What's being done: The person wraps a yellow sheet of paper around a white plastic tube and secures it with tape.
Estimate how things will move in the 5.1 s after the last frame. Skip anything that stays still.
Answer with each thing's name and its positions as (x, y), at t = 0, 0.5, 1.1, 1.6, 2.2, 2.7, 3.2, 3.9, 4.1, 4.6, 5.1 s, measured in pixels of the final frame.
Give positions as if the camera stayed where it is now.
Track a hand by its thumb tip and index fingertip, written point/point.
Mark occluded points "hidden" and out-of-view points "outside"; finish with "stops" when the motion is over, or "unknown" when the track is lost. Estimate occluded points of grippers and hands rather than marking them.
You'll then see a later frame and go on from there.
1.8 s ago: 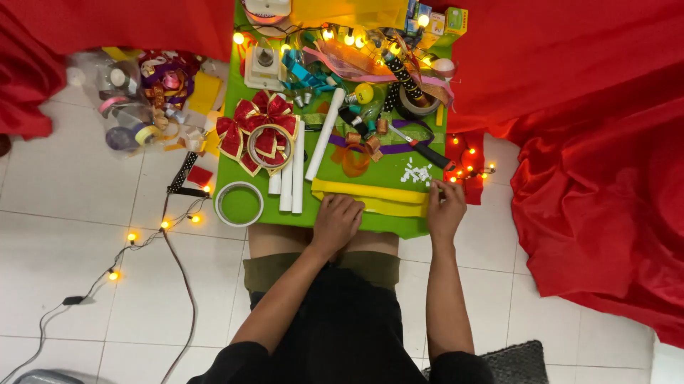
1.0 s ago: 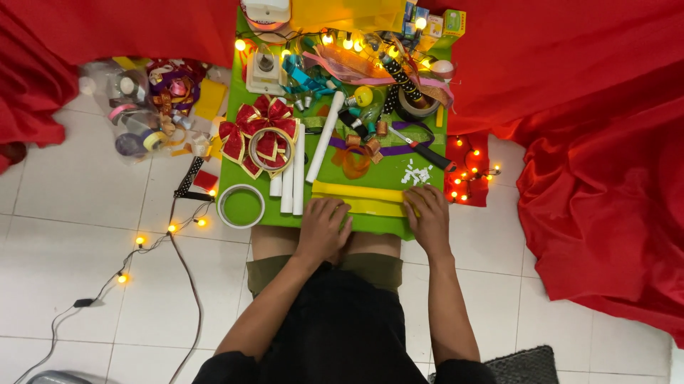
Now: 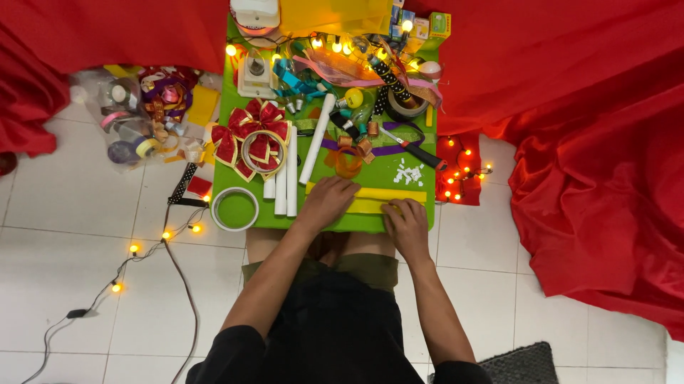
left hand: (352, 195)/(358, 187) (350, 194)/(362, 186) (354, 197)/(358, 194) (350, 197)/(357, 194) (350, 198)/(355, 196) (350, 197)/(356, 197) (352, 199)/(354, 201) (354, 207)/(356, 205) (355, 205)/(356, 206) (354, 206)/(361, 203) (354, 201)/(360, 199)
right hand: (388, 212)/(384, 207) (385, 214)/(382, 213) (384, 207)/(386, 197) (388, 207)/(384, 198) (391, 208)/(389, 201) (398, 213)/(397, 200) (389, 212)/(385, 202) (386, 214)/(381, 205) (385, 217)/(381, 208) (383, 214)/(378, 206) (385, 208)/(380, 201)

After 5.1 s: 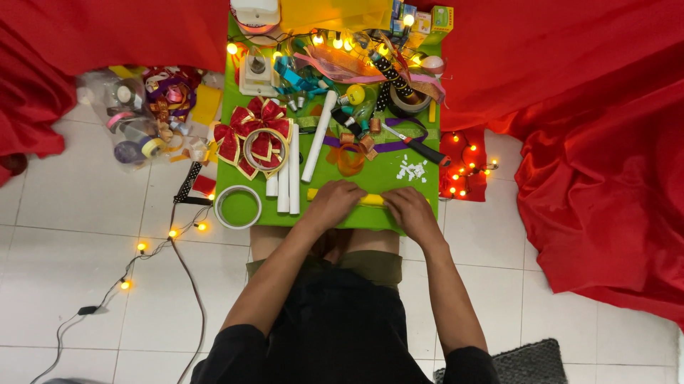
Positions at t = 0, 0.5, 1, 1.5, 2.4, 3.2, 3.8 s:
yellow paper-wrapped tube: (369, 199) (367, 201) (367, 206) (361, 181) (333, 202) (328, 219) (317, 203)
left hand: (357, 198)/(363, 196) (355, 204)/(362, 200) (357, 206)/(367, 201) (354, 209)/(354, 180) (346, 214)/(345, 200) (294, 187)/(306, 174) (313, 200)/(315, 189)
right hand: (389, 205)/(383, 198) (385, 209)/(381, 204) (384, 212)/(381, 211) (381, 226)/(388, 207) (353, 246)/(357, 226) (356, 256)/(359, 237) (362, 242)/(360, 224)

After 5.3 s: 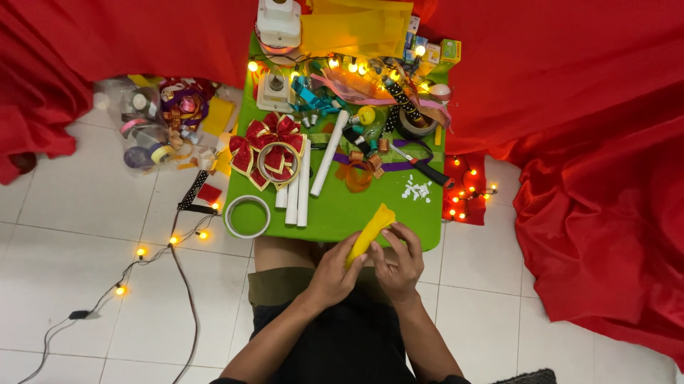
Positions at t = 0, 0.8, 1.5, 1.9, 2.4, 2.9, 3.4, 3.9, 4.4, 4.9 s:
yellow paper-wrapped tube: (359, 247) (355, 251) (347, 260) (338, 266) (344, 288) (342, 302) (347, 310) (347, 309) (349, 313) (341, 314)
left hand: (363, 254)/(365, 228) (359, 258)/(364, 233) (356, 262)/(361, 237) (358, 264)/(365, 240) (363, 285)/(378, 273) (364, 290)/(374, 292) (364, 290)/(378, 295) (367, 289)/(378, 296) (371, 294)/(390, 298) (363, 295)/(376, 299)
right hand: (373, 242)/(383, 231) (366, 242)/(375, 235) (366, 248)/(379, 233) (367, 251)/(377, 248) (374, 274)/(390, 264) (383, 274)/(385, 275) (387, 290)/(397, 280) (387, 287)/(391, 278) (394, 289)/(407, 283) (387, 291)/(392, 288)

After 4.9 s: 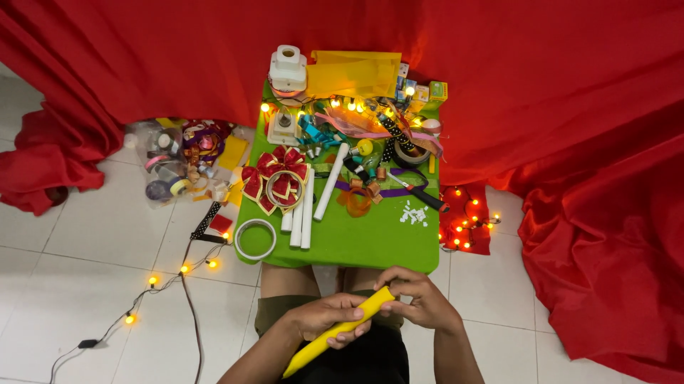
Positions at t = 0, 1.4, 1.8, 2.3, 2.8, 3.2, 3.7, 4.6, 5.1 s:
yellow paper-wrapped tube: (339, 331) (384, 259) (363, 266) (363, 261) (366, 265) (365, 265) (366, 267) (365, 280) (368, 281)
left hand: (360, 312)/(373, 316) (329, 268)/(338, 257) (355, 250)/(352, 233) (354, 252)/(351, 232) (352, 248)/(346, 251) (345, 245)/(337, 235) (352, 261)/(346, 252) (345, 275)/(340, 266) (350, 283)/(345, 268)
right hand: (383, 308)/(387, 306) (384, 261)/(382, 246) (364, 270)/(358, 252) (363, 272)/(362, 251) (364, 274)/(364, 252) (363, 273)/(363, 253) (365, 274)/(364, 254) (360, 288)/(357, 265) (363, 291)/(360, 268)

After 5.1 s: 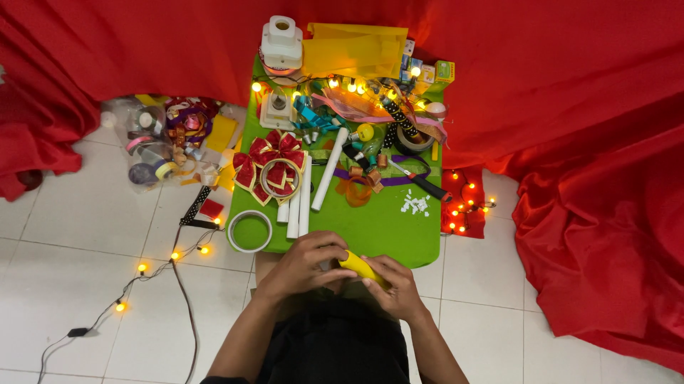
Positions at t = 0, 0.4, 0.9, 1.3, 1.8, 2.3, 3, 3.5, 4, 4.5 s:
yellow paper-wrapped tube: (370, 273) (370, 272) (367, 278) (367, 274) (369, 273) (373, 267) (376, 260) (383, 258) (396, 238) (372, 228)
left hand: (352, 276)/(347, 260) (351, 274)/(350, 263) (339, 272)/(342, 267) (344, 276)/(341, 262) (345, 274)/(349, 264) (345, 261)/(341, 262) (345, 250)/(341, 252) (348, 252)/(342, 251) (322, 239)/(333, 238) (359, 255)/(356, 241)
right hand: (364, 282)/(361, 258) (365, 281)/(361, 259) (361, 285)/(356, 263) (364, 284)/(361, 260) (365, 281)/(362, 260) (364, 271)/(360, 253) (363, 263)/(360, 250) (369, 254)/(366, 252) (391, 238)/(402, 227) (381, 216)/(382, 213)

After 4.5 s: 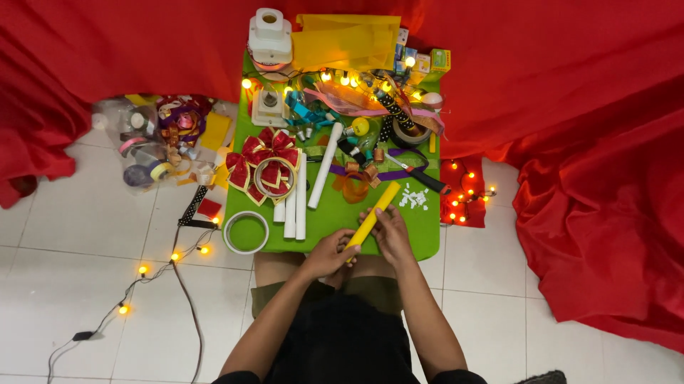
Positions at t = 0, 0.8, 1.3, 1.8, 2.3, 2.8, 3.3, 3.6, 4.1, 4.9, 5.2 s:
yellow paper-wrapped tube: (371, 221) (369, 222) (342, 201) (341, 202) (341, 202) (347, 201) (357, 206) (361, 214) stops
small teal ribbon piece: (360, 159) (360, 159) (360, 159) (353, 136) (357, 138) (406, 180) (425, 182) (425, 174) (410, 179) (392, 187) (390, 185)
left hand: (357, 249)/(354, 234) (358, 245)/(356, 234) (347, 226)/(346, 212) (348, 226)/(345, 212) (346, 226)/(345, 213) (347, 227)/(346, 211) (343, 233)/(351, 218) (347, 238)/(354, 226) stops
right hand: (379, 209)/(381, 205) (368, 223)/(380, 201) (376, 183)/(375, 175) (359, 142)/(367, 135) (365, 142)/(372, 137) (406, 181)/(413, 172) (423, 184)/(429, 168) (422, 178)/(428, 160) (407, 182)/(412, 166) (395, 191)/(391, 175) (390, 194)/(390, 174)

